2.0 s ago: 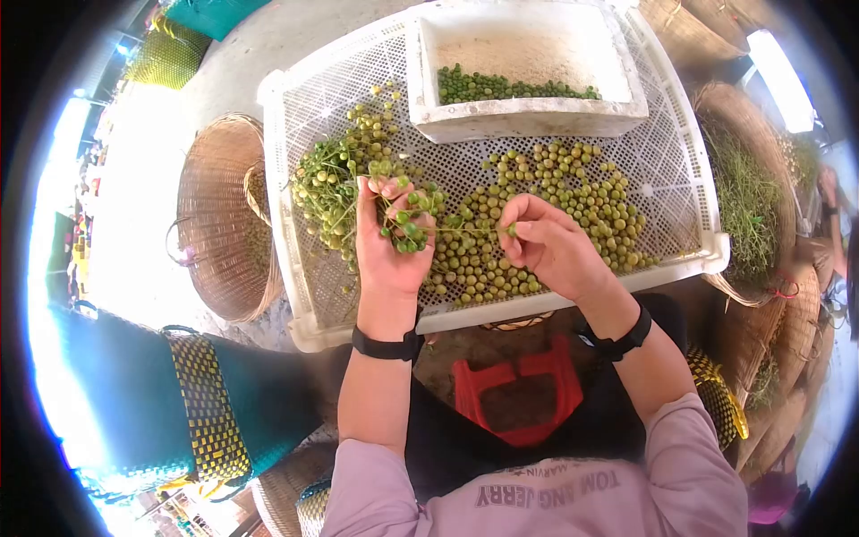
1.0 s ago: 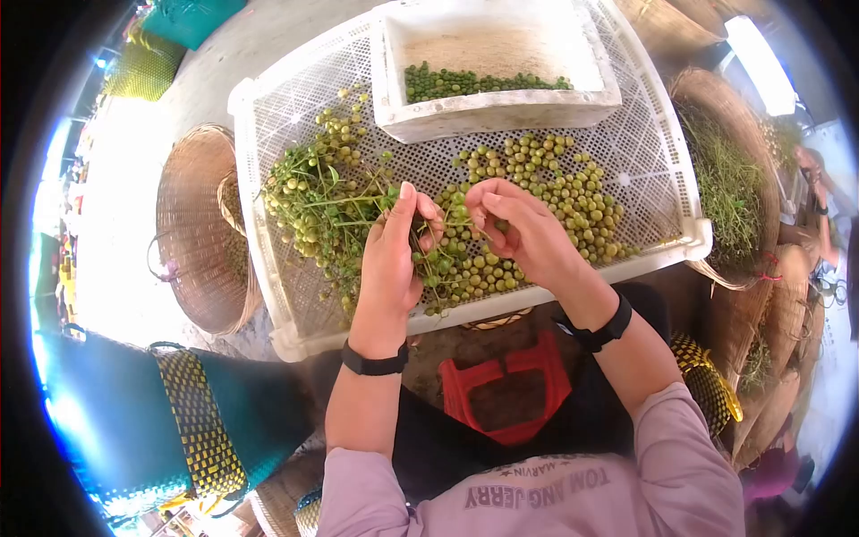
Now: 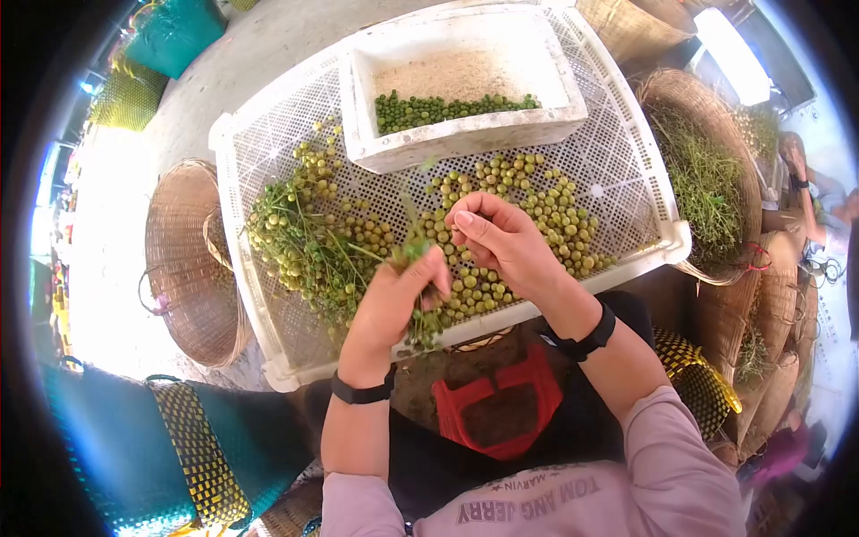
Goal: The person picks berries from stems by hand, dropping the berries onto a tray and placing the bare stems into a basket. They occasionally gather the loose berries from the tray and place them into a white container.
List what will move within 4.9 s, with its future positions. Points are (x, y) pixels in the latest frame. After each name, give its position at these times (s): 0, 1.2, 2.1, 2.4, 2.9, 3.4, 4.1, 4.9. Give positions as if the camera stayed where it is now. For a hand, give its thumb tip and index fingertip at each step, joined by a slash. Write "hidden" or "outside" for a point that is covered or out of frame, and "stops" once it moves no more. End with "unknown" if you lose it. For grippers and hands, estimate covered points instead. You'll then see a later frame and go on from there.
bunch of leafy stems with green berries: (415, 258) (423, 267) (410, 232) (432, 248) (403, 237) (391, 250) (376, 256) (390, 253)
handful of small green berries: hidden hidden hidden hidden hidden (454, 212) (462, 242) hidden
left hand: (436, 247)/(443, 282) (444, 269)/(442, 268) (397, 256)/(407, 220) (409, 234)/(430, 215) (409, 226)/(424, 218) (385, 226)/(401, 224) (365, 225)/(385, 224) (381, 232)/(400, 230)
right hand: (464, 214)/(452, 219) (442, 217)/(432, 235) (434, 246)/(422, 208) (452, 244)/(428, 219) (430, 254)/(426, 239) (463, 210)/(451, 206) (462, 218)/(449, 237) (436, 249)/(439, 260)

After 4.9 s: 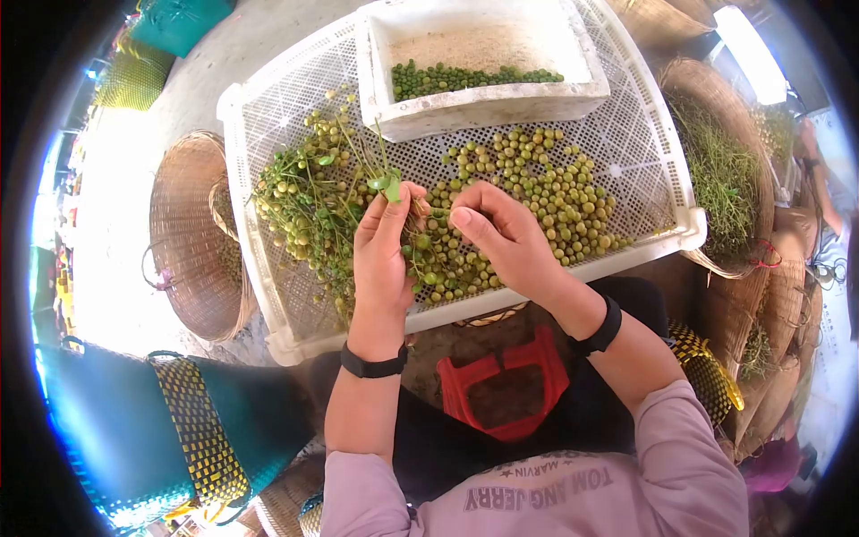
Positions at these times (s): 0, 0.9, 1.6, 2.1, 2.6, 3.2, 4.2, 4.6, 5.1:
bunch of leafy stems with green berries: (407, 217) (401, 235) (390, 234) (457, 214) (429, 212) (382, 238) (395, 208) (401, 212) (401, 213)
handful of small green berries: hidden hidden hidden hidden hidden hidden (427, 235) (472, 213) hidden
left hand: (398, 195)/(418, 194) (392, 186)/(401, 199) (377, 187)/(390, 197) (459, 225)/(452, 209) (452, 211)/(448, 215) (380, 196)/(395, 204) (413, 195)/(417, 194) (427, 199)/(430, 203) (421, 195)/(426, 197)
right hand: (457, 213)/(458, 226) (474, 196)/(465, 214) (488, 193)/(465, 210) (499, 174)/(457, 193) (471, 198)/(462, 217) (507, 13)/(502, 22) (450, 224)/(455, 217) (481, 203)/(466, 219) (477, 203)/(467, 227)

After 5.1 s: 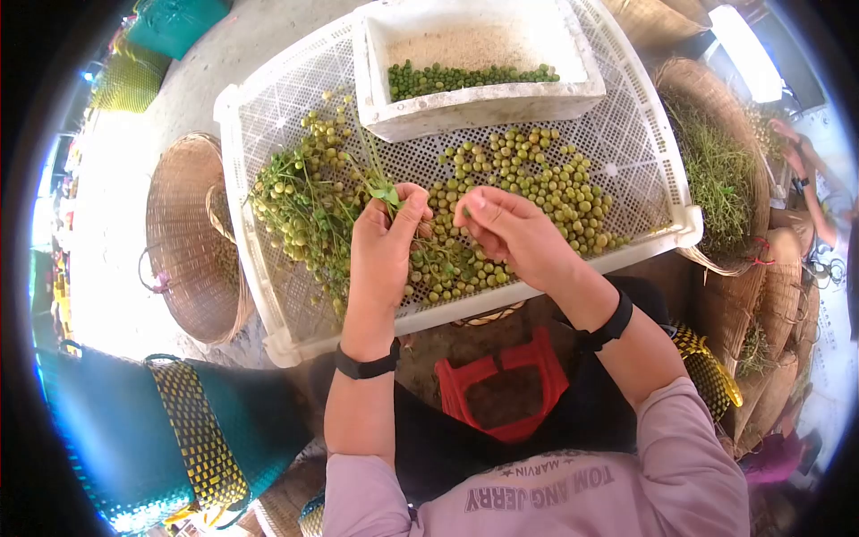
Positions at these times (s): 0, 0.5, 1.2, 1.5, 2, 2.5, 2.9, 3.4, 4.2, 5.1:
bunch of leafy stems with green berries: (400, 212) (388, 215) (378, 219) (381, 217) (364, 218) (378, 238) (374, 230) (367, 231) (358, 230) (442, 235)
left hand: (420, 194)/(424, 197) (406, 188)/(408, 192) (376, 184)/(385, 189) (381, 182)/(387, 185) (359, 183)/(369, 187) (363, 185)/(378, 187) (361, 183)/(372, 182) (354, 182)/(365, 184) (344, 181)/(356, 181) (466, 215)/(471, 226)
right hand: (475, 201)/(465, 226) (454, 231)/(453, 237) (487, 200)/(474, 216) (460, 224)/(453, 254) (487, 208)/(480, 217) (454, 221)/(452, 252) (475, 213)/(470, 233) (451, 233)/(446, 238) (460, 236)/(459, 256) (490, 193)/(468, 200)

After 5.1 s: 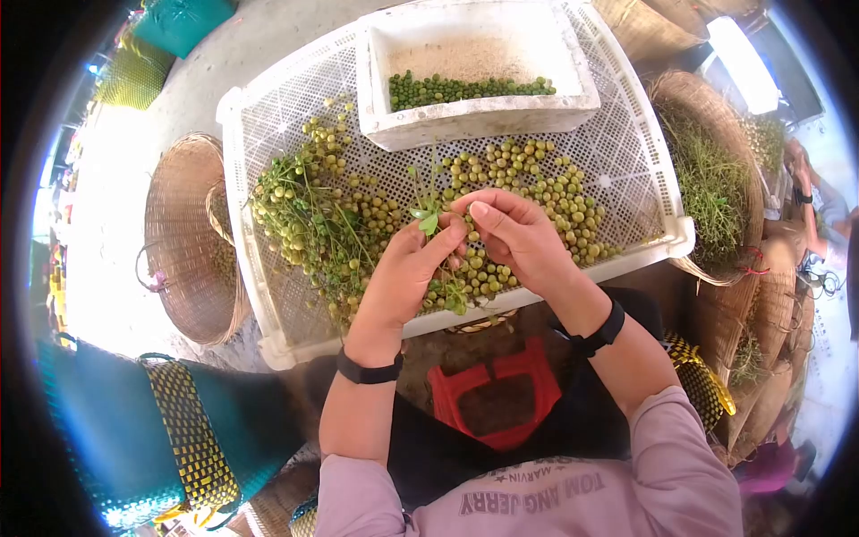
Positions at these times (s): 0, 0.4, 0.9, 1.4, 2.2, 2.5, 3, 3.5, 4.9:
bunch of leafy stems with green berries: (438, 242) (437, 253) (394, 237) (360, 218) (373, 216) (374, 213) (360, 213) (374, 212) (389, 217)
handful of small green berries: hidden hidden hidden hidden (488, 220) (477, 232) (458, 253) hidden hidden
left hand: (461, 223)/(466, 234) (447, 215)/(461, 228) (407, 203)/(415, 208) (369, 197)/(376, 196) (389, 198)/(387, 203) (384, 196)/(385, 192) (370, 194)/(370, 192) (397, 209)/(394, 201) (408, 202)/(401, 199)
right hand: (484, 202)/(463, 209) (469, 214)/(455, 211) (524, 55)/(512, 60) (424, 231)/(437, 219) (492, 198)/(476, 204) (436, 243)/(444, 250) (464, 221)/(442, 246) (440, 236)/(439, 252) (444, 231)/(435, 252)

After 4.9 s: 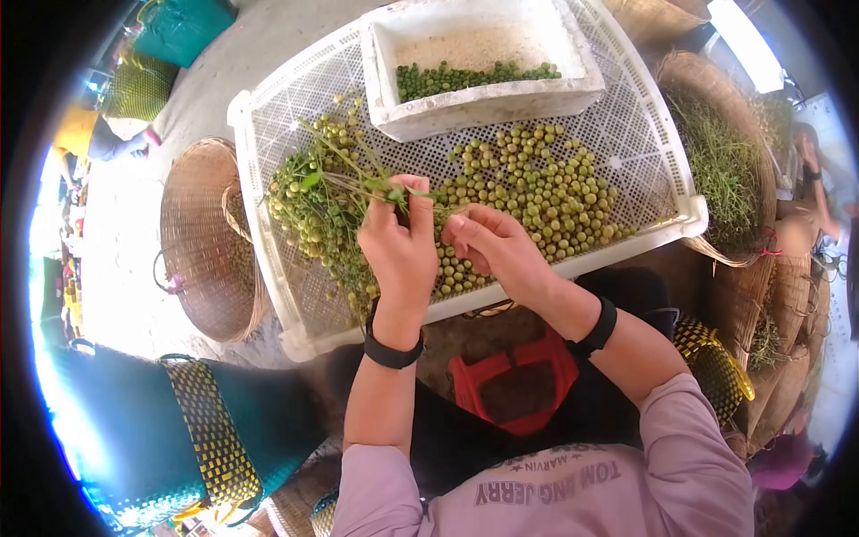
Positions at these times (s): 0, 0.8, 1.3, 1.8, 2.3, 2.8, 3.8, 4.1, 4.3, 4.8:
bunch of leafy stems with green berries: (403, 201) (402, 211) (380, 206) (375, 206) (376, 207) (387, 205) (375, 198) (379, 198) (405, 204) (414, 204)
handful of small green berries: hidden hidden hidden (455, 252) (470, 240) (467, 234) (491, 229) (471, 264) hidden hidden
left hand: (420, 186)/(413, 184) (388, 178)/(395, 180) (379, 179)/(389, 184) (365, 179)/(374, 186) (361, 182)/(364, 183) (378, 181)/(382, 184) (379, 174)/(381, 184) (373, 178)/(378, 182) (400, 179)/(403, 185) (417, 183)/(420, 187)
right hand: (458, 213)/(450, 234) (472, 210)/(460, 224) (449, 228)/(439, 236) (453, 220)/(440, 233) (468, 212)/(452, 222) (472, 206)/(457, 221) (495, 207)/(482, 225) (454, 234)/(446, 252) (450, 218)/(442, 216) (450, 220)/(444, 226)

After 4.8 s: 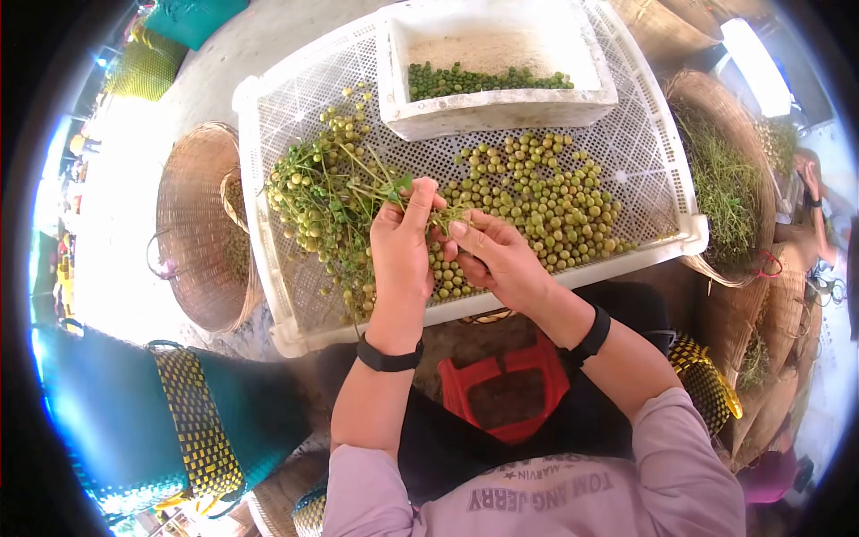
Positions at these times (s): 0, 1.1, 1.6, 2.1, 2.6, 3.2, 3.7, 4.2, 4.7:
bunch of leafy stems with green berries: (421, 205) (417, 212) (426, 211) (372, 203) (477, 228) (788, 175) hidden hidden hidden
single stem with yellowish berries: hidden hidden hidden hidden hidden hidden (364, 252) (280, 250) (363, 278)
left hand: (426, 184)/(429, 188) (422, 187)/(429, 191) (434, 186)/(439, 188) (379, 183)/(388, 183) (503, 228)/(517, 219) (762, 308)/(756, 286) (364, 237)/(347, 253) (265, 243)/(275, 238) (333, 253)/(353, 238)
right hand: (457, 224)/(450, 230) (455, 230)/(446, 236) (456, 235)/(451, 241) (558, 18)/(534, 25) (500, 294)/(506, 228) (776, 191)/(786, 181) (693, 203)/(692, 167) (475, 283)/(480, 260) (409, 279)/(402, 280)

